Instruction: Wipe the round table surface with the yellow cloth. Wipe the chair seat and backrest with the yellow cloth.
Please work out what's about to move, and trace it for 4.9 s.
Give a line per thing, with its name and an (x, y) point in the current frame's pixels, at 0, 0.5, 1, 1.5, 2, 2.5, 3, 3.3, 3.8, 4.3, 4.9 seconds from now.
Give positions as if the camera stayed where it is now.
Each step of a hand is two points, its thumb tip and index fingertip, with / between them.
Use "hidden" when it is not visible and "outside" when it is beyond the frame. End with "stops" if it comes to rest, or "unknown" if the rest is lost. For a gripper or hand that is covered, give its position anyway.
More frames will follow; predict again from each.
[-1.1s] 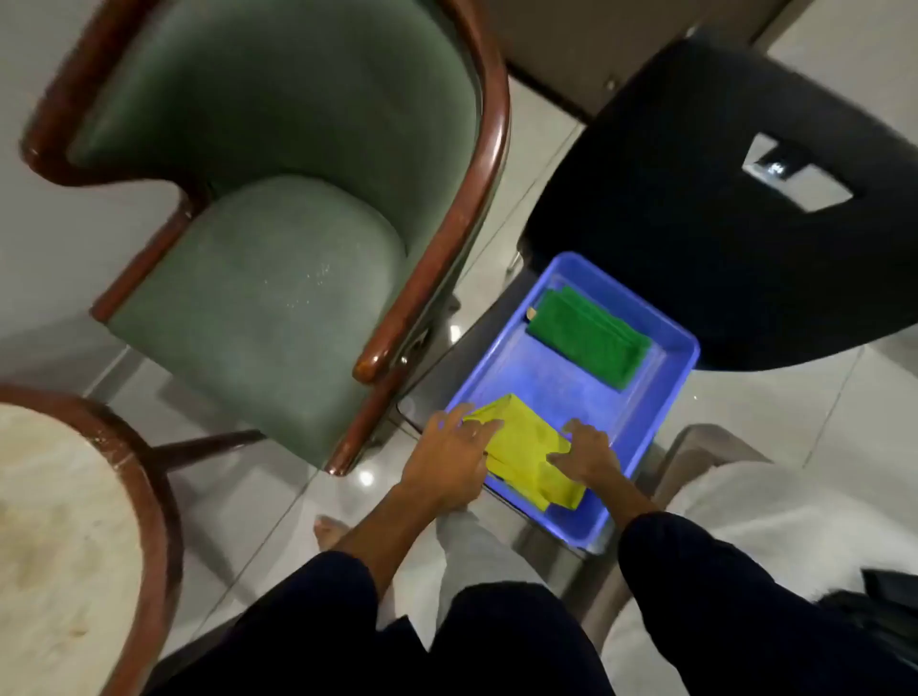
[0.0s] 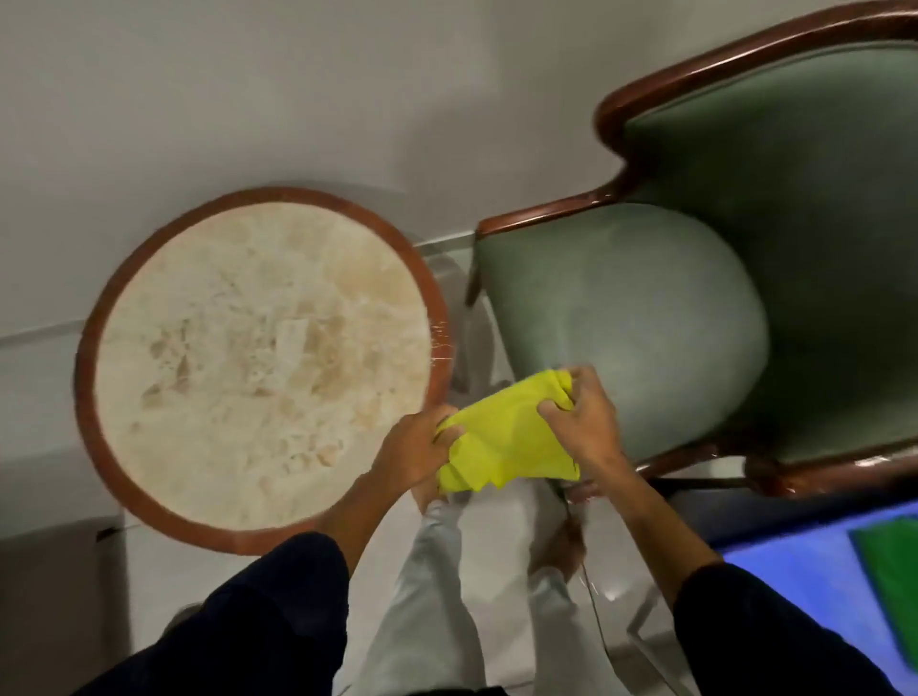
yellow cloth: (509, 432) (424, 316) (407, 363) (358, 362) (507, 359) (626, 297) (716, 362) (555, 263) (665, 278) (565, 365) (571, 399)
left hand: (458, 424)/(459, 418) (301, 337)/(278, 307) (289, 331)/(272, 303) (304, 319)/(303, 314) (487, 364)/(475, 339) (559, 280)/(558, 260) (530, 245)/(521, 230) (526, 236)/(522, 228) (495, 251)/(500, 233) (555, 267)/(561, 263) (598, 368)/(603, 370)
right hand: (535, 400)/(547, 378) (399, 304)/(439, 286) (382, 374)/(389, 334) (342, 389)/(337, 352) (523, 372)/(553, 358) (597, 291)/(639, 284) (684, 346)/(721, 353) (535, 265)/(549, 241) (633, 266)/(665, 259) (542, 392)/(557, 353) (619, 432)/(627, 439)

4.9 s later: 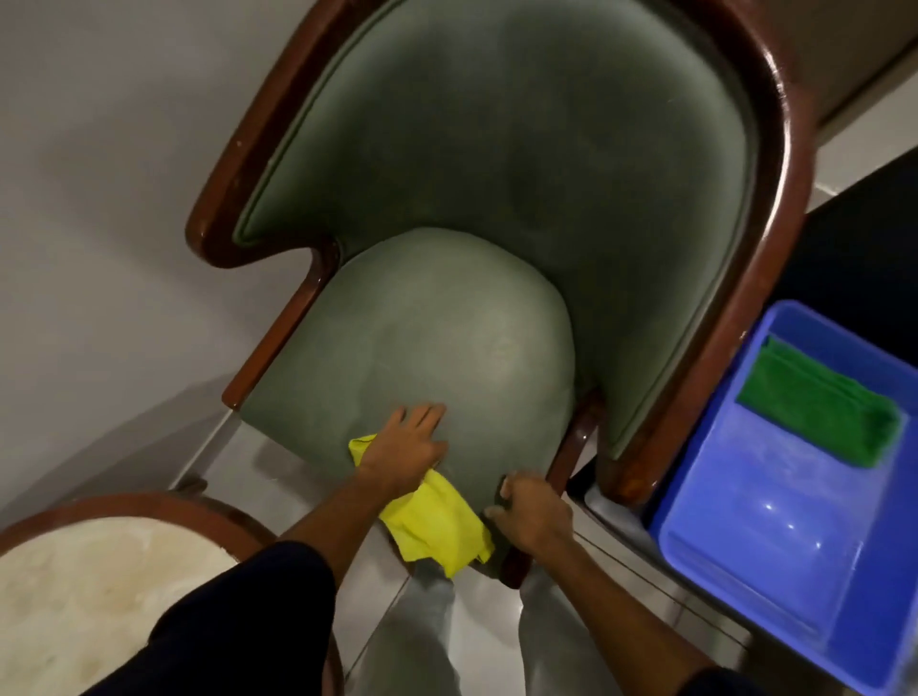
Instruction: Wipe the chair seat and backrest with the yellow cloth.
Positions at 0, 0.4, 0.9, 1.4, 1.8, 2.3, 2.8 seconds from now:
yellow cloth: (425, 509) (499, 380) (770, 134) outside (411, 42) (727, 160) (623, 570)
left hand: (425, 459)/(434, 449) (474, 353)/(467, 339) (658, 126)/(663, 51) (346, 156)/(272, 48) (351, 156)/(274, 56) (397, 227)/(351, 159) (608, 494)/(594, 516)
right hand: (488, 504)/(503, 496) (532, 413)/(542, 388) (761, 93)/(862, 5) outside (441, 118)/(379, 72) (700, 226)/(685, 179) (643, 645)/(613, 580)

